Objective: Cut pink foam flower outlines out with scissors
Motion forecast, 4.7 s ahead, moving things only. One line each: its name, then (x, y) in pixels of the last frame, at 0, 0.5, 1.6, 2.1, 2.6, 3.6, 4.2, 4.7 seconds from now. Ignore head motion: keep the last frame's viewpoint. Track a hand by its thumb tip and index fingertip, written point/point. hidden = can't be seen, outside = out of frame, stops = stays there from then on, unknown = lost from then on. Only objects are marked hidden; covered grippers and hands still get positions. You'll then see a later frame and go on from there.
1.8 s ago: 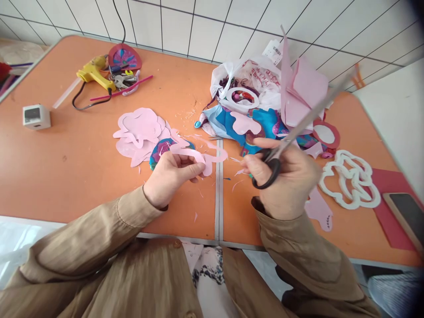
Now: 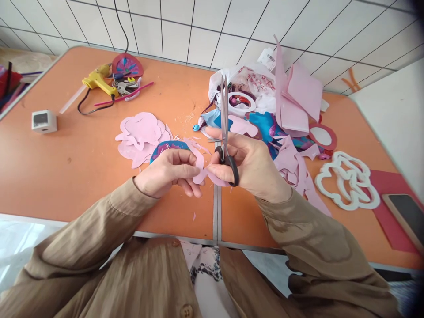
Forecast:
black-handled scissors: (225, 141) (227, 140) (220, 148) (230, 139) (239, 139) (262, 173) (255, 173) (258, 173)
pink foam flower outline: (201, 165) (202, 163) (199, 165) (201, 160) (201, 157) (194, 159) (196, 164) (196, 168)
left hand: (210, 175)/(200, 176) (214, 167)/(200, 173) (212, 174)/(200, 172) (217, 176)/(201, 170) (212, 166)/(198, 173) (205, 158)/(196, 163) (208, 164)/(194, 170) (200, 171)/(192, 171)
right hand: (207, 169)/(197, 134) (210, 166)/(200, 137) (209, 169)/(197, 149) (205, 160)/(201, 132) (201, 157)/(205, 134) (242, 187)/(236, 164) (254, 189)/(231, 183) (259, 195)/(236, 183)

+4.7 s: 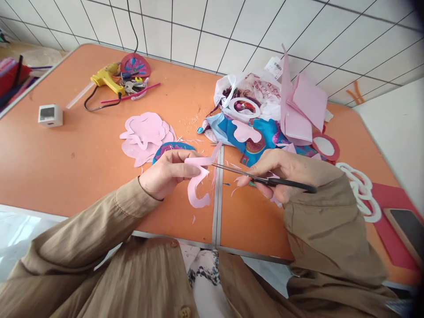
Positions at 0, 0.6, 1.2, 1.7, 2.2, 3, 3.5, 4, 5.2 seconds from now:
black-handled scissors: (261, 179) (255, 183) (253, 184) (253, 183) (253, 184) (261, 180) (254, 183) stops
left hand: (203, 174)/(195, 173) (203, 178)/(202, 175) (202, 183)/(204, 178) (203, 184)/(204, 178) (202, 183)/(200, 181) (206, 169)/(200, 169) (208, 181)/(205, 179) (207, 181)/(205, 179) (206, 183)/(202, 183)
right hand: (261, 202)/(238, 188) (247, 195)/(235, 193) (262, 205)/(236, 194) (277, 208)/(236, 195) (279, 207)/(237, 195) (255, 195)/(239, 188) (286, 213)/(240, 196) (281, 212)/(240, 197) (281, 208)/(239, 198)

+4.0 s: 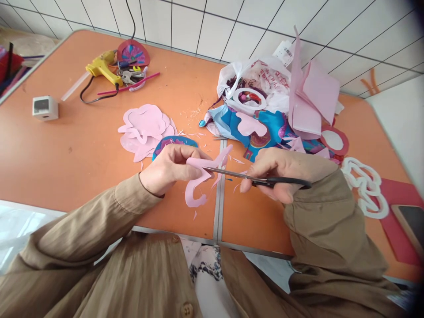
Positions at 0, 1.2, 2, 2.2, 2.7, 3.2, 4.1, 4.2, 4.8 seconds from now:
black-handled scissors: (257, 180) (256, 180) (257, 180) (258, 181) (260, 181) (263, 176) (261, 142) (269, 120) (223, 155)
pink foam flower outline: (201, 172) (201, 173) (201, 173) (201, 173) (201, 171) (201, 164) (200, 157) (202, 160) (208, 181)
left hand: (209, 177)/(207, 174) (208, 179)/(204, 178) (205, 179)/(205, 175) (204, 179)/(199, 177) (207, 178)/(200, 175) (212, 165)/(199, 167) (208, 155)/(201, 158) (212, 160)/(200, 164) (217, 185)/(199, 183)
right hand: (287, 209)/(243, 193) (289, 205)/(242, 194) (271, 206)/(238, 192) (272, 208)/(239, 191) (267, 209)/(240, 190) (259, 199)/(244, 185) (244, 167)/(238, 153) (243, 142)/(243, 127) (204, 177)/(203, 165)

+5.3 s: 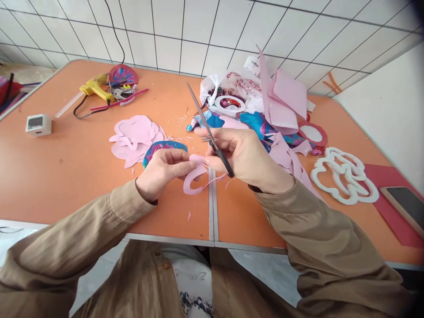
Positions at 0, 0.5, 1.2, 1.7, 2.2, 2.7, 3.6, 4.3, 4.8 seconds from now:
black-handled scissors: (212, 140) (239, 121) (233, 160) (215, 164) (213, 165) (208, 165) (207, 165) stops
pink foam flower outline: (198, 170) (192, 165) (173, 148) (180, 153) (184, 157) stops
left hand: (202, 162)/(197, 168) (198, 158)/(192, 164) (179, 135)/(171, 151) (186, 144)/(181, 157) (191, 150)/(185, 160) (192, 150)/(187, 163) (190, 150)/(188, 160) stops
right hand: (192, 165)/(187, 141) (211, 147)/(210, 126) (229, 183)/(219, 170) (210, 180)/(196, 170) (206, 180)/(195, 172) (200, 182)/(190, 175) (197, 181)/(192, 176) stops

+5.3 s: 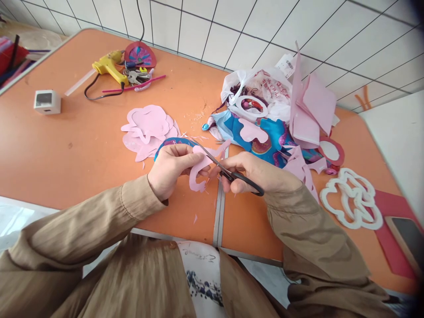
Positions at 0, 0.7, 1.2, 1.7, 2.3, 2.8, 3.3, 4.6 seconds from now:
black-handled scissors: (225, 171) (225, 172) (225, 172) (224, 172) (223, 171) (247, 178) (244, 178) (207, 171)
pink foam flower outline: (201, 162) (202, 163) (202, 163) (202, 163) (202, 163) (198, 156) (188, 144) (250, 113)
left hand: (209, 154)/(202, 163) (211, 154)/(203, 164) (209, 155)/(202, 164) (208, 154)/(204, 163) (208, 155)/(204, 164) (206, 148)/(198, 158) (192, 131)/(184, 146) (273, 95)/(253, 109)

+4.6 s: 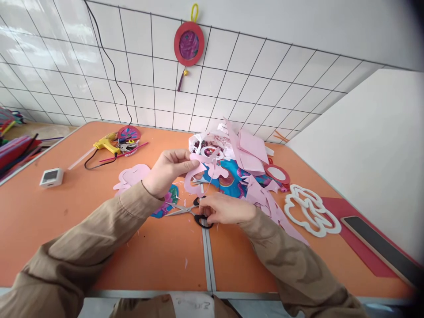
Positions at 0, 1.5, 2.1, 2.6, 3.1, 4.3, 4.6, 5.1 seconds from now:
pink foam flower outline: (197, 170) (207, 176) (207, 178) (207, 179) (208, 178) (206, 174) (206, 175) (204, 186)
left hand: (203, 161)/(199, 167) (213, 172)/(206, 180) (214, 176)/(206, 181) (214, 178)/(206, 181) (214, 175)/(207, 183) (210, 170)/(203, 175) (207, 171)/(200, 177) (214, 184)/(203, 188)
right hand: (209, 222)/(204, 218) (207, 175)/(210, 181) (209, 179)/(211, 182) (209, 180)/(211, 181) (211, 181)/(214, 181) (214, 174)/(220, 179) (233, 161)/(237, 164) (210, 178)/(208, 186)

